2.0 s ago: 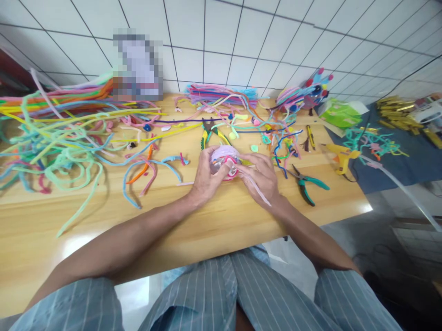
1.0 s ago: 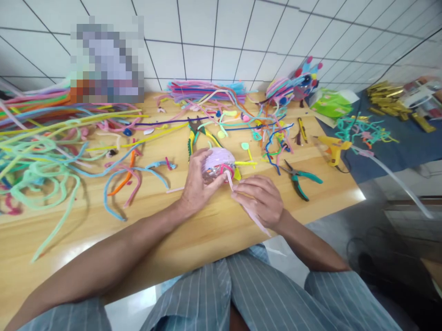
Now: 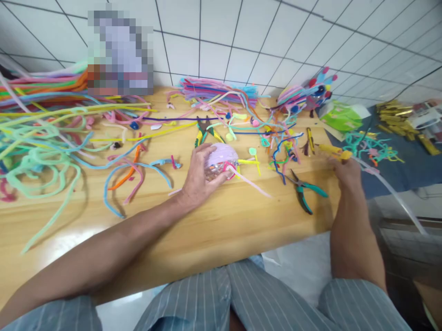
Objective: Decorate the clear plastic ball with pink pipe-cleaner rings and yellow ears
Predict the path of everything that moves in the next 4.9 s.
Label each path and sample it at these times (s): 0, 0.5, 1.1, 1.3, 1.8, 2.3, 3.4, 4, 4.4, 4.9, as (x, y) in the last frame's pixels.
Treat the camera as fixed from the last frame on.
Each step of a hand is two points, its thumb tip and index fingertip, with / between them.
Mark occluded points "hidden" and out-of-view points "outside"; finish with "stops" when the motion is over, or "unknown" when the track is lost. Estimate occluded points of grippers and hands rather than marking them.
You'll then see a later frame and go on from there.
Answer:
yellow hot glue gun: (335, 153) (267, 152) (252, 158) (249, 158) (247, 160) (247, 161) (251, 162) (253, 162) stops
right hand: (327, 156)/(332, 158) (275, 171)/(275, 172) (266, 174)/(263, 172) (265, 174)/(263, 174) (264, 177)/(258, 173) stops

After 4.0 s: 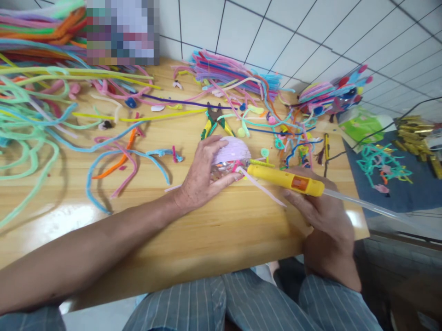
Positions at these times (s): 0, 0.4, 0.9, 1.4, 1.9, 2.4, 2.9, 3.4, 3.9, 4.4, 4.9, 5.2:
yellow hot glue gun: (287, 179) (288, 180) (288, 180) (287, 179) (335, 173) (361, 159) (363, 162) (366, 168) stops
pale pink pipe cleaner: (264, 189) (264, 190) (264, 189) (261, 191) (265, 185) (262, 186) (264, 186) (256, 183) (245, 173) stops
right hand: (281, 189)/(274, 180) (281, 190)/(273, 181) (280, 189)/(273, 182) (281, 189)/(274, 185) (316, 185)/(308, 180) (347, 160)/(348, 163) unknown

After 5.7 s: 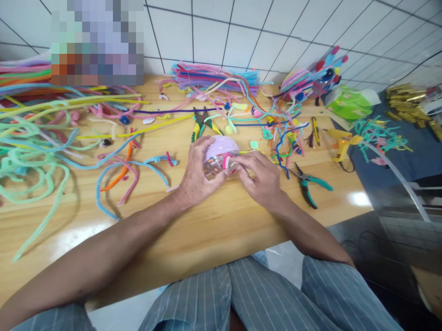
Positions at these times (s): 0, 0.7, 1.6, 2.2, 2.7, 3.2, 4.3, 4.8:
left hand: (229, 171)/(216, 141) (226, 172)/(224, 159) (226, 172)/(226, 161) (226, 172)/(226, 159) (226, 171)/(225, 158) (226, 171)/(227, 157) stops

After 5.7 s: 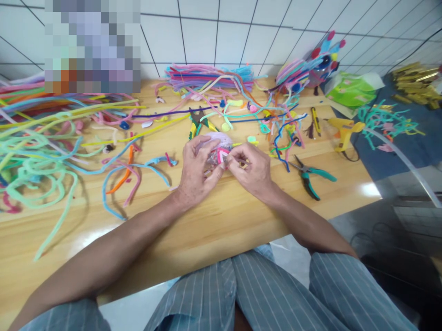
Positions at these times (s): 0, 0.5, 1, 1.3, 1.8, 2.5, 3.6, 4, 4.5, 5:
left hand: (224, 164)/(219, 141) (220, 159)/(215, 148) (216, 157)/(208, 150) (216, 158)/(208, 150) (220, 162)/(211, 153) (214, 158)/(205, 150) stops
right hand: (231, 157)/(231, 162) (230, 160)/(229, 165) (231, 159)/(230, 164) (228, 159)/(229, 165) (231, 159)/(231, 166) (232, 160)/(224, 160) (234, 162)/(218, 157) stops

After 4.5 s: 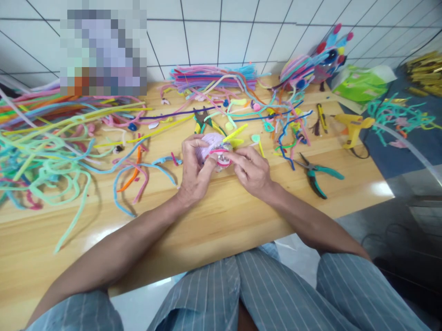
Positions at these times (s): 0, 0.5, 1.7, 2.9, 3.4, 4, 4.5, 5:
left hand: (216, 155)/(206, 147) (216, 155)/(208, 147) (218, 154)/(206, 142) (219, 156)/(211, 138) (223, 157)/(212, 137) (222, 156)/(211, 141) (223, 154)/(211, 140) (229, 157)/(210, 139)
right hand: (237, 161)/(220, 155) (236, 161)/(220, 156) (239, 159)/(224, 154) (240, 157)/(228, 158) (240, 157)/(229, 157) (243, 158)/(230, 159) stops

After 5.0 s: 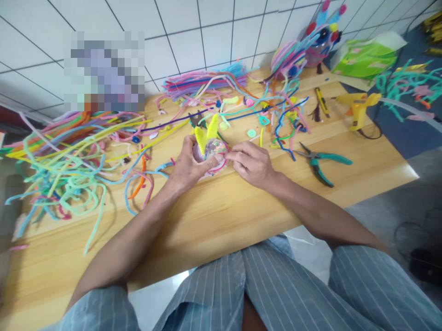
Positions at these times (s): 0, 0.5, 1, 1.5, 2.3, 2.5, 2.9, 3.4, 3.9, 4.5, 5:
pale pink pipe cleaner: (227, 156) (227, 155) (227, 155) (227, 155) (225, 157) (225, 158) (226, 157) (227, 157) (221, 161) (219, 166) (216, 174)
right hand: (235, 157)/(222, 159) (235, 156)/(221, 156) (237, 157)/(222, 158) (237, 156)/(222, 158) (231, 159)/(223, 159) (231, 159)/(222, 159) (231, 159)/(221, 159) (233, 158)/(221, 158) (228, 164)/(220, 162) (223, 170)/(213, 163) (220, 175)/(209, 163)

